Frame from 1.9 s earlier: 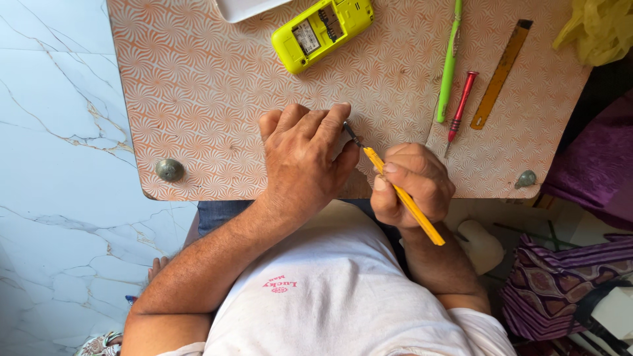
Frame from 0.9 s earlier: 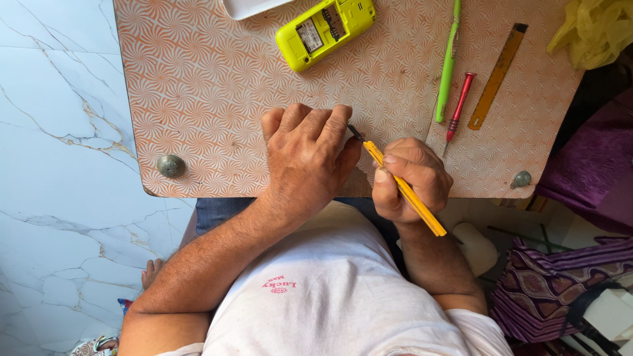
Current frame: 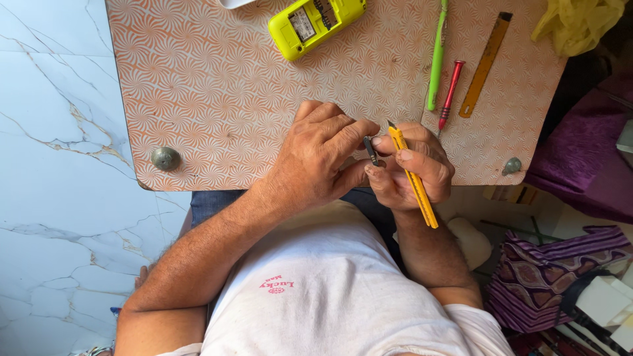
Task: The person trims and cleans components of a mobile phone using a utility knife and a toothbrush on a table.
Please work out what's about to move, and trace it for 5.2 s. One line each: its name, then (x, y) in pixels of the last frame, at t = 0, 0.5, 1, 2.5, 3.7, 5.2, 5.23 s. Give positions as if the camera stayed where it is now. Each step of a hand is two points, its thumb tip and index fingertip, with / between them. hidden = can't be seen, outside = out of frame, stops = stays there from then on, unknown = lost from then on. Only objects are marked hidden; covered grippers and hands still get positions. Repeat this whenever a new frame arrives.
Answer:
small black phone battery: (371, 150) (370, 149) (370, 148) (351, 123) (348, 119) stops
left hand: (378, 173)/(375, 127) (374, 171)/(373, 124) (373, 170)/(373, 125) (352, 143)/(342, 104) (351, 134)/(338, 99) stops
right hand: (369, 170)/(406, 154) (371, 167)/(406, 149) (371, 165)/(404, 149) (389, 154)/(393, 135) (378, 151)/(393, 143) stops

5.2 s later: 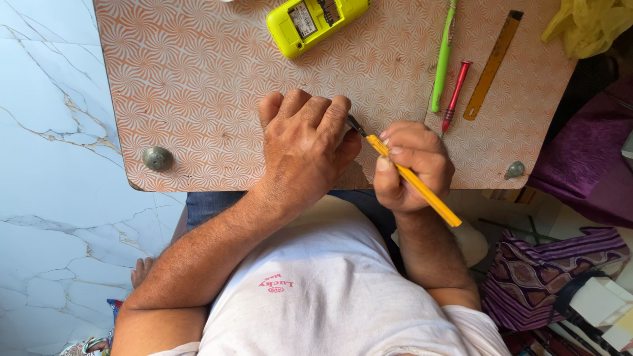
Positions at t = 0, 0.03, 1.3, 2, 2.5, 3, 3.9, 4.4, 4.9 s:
left hand: (353, 137)/(344, 101) (352, 137)/(344, 101) (355, 136)/(343, 104) (356, 138)/(342, 109) (356, 141)/(342, 108) (356, 140)/(342, 108) (349, 132)/(345, 111) (356, 138)/(346, 130) (357, 138)/(349, 125)
right hand: (383, 159)/(401, 152) (383, 158)/(401, 151) (383, 159)/(401, 151) (386, 154)/(403, 148) (386, 156)/(402, 148) (385, 157)/(401, 150) (392, 148)/(408, 144) (388, 150)/(409, 145) (388, 161)/(409, 155)

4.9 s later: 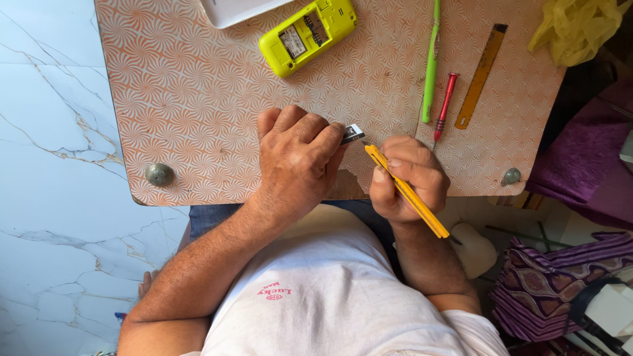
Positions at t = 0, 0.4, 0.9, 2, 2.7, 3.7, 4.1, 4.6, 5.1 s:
yellow utility knife: (405, 190) (399, 186) (407, 187) (420, 145) (400, 153) (400, 173) (425, 177) (399, 187) (404, 170)
small black phone battery: (349, 134) (348, 133) (348, 132) (316, 119) (312, 119) (357, 132) (350, 131) stops
left hand: (350, 147)/(342, 135) (347, 146)/(342, 131) (347, 145)/(342, 129) (323, 124)/(317, 116) (339, 127)/(315, 118) (347, 147)/(350, 112) (353, 149)/(347, 109) (350, 147)/(347, 106) (347, 146)/(341, 108)
right hand: (380, 168)/(399, 162) (376, 165)/(395, 160) (387, 165)/(404, 158) (405, 142)/(405, 132) (363, 144)/(368, 128) (363, 141)/(377, 139) (403, 157)/(411, 139) (374, 162)/(388, 154) (380, 152)/(392, 137)

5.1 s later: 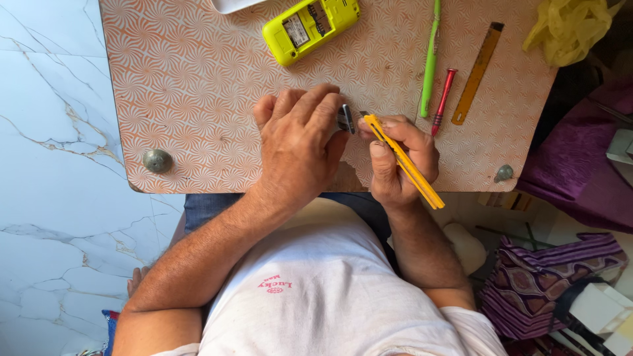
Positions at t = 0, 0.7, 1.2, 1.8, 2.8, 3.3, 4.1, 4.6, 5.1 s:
yellow utility knife: (403, 160) (371, 194) (371, 179) (356, 174) (353, 167) (353, 168) (360, 161) stops
small black phone battery: (346, 119) (313, 144) (290, 134) stops
left hand: (346, 137)/(343, 97) (313, 154)/(301, 124) (298, 147)/(275, 116) (298, 142)/(274, 109) (302, 144)/(277, 112) (302, 143)/(276, 114) (300, 140)/(276, 120) stops
right hand: (380, 143)/(392, 128) (339, 172)/(348, 166) (334, 157)/(345, 149) (325, 155)/(332, 144) (317, 150)/(325, 136) (318, 150)/(326, 137) (323, 144)/(329, 133) (321, 146)/(327, 134) (325, 146)/(334, 135)

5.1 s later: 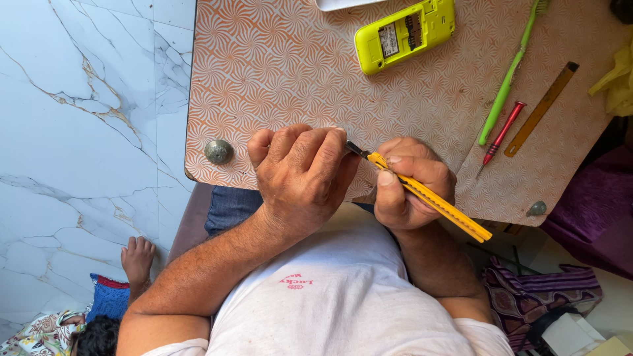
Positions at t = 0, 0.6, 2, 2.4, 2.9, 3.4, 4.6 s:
yellow utility knife: (427, 195) (424, 198) (418, 203) stops

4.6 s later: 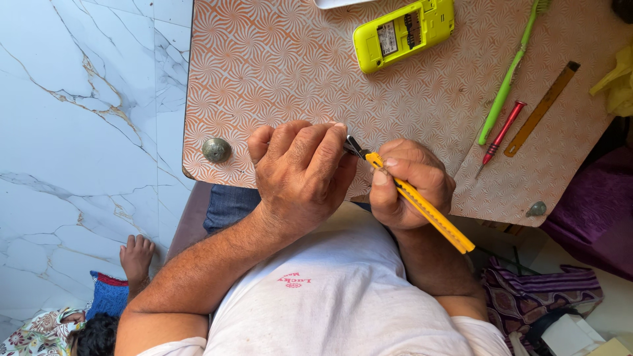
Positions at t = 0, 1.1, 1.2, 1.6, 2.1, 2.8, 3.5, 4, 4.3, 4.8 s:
yellow utility knife: (417, 201) (420, 199) (421, 198) (421, 198) (424, 194) (431, 197) (425, 192) stops
right hand: (382, 169)/(397, 162) (382, 165)/(397, 158) (384, 163)/(400, 155) (384, 162)/(399, 155) (384, 163)/(399, 156) (392, 161)/(407, 156) (395, 170)/(401, 161) stops

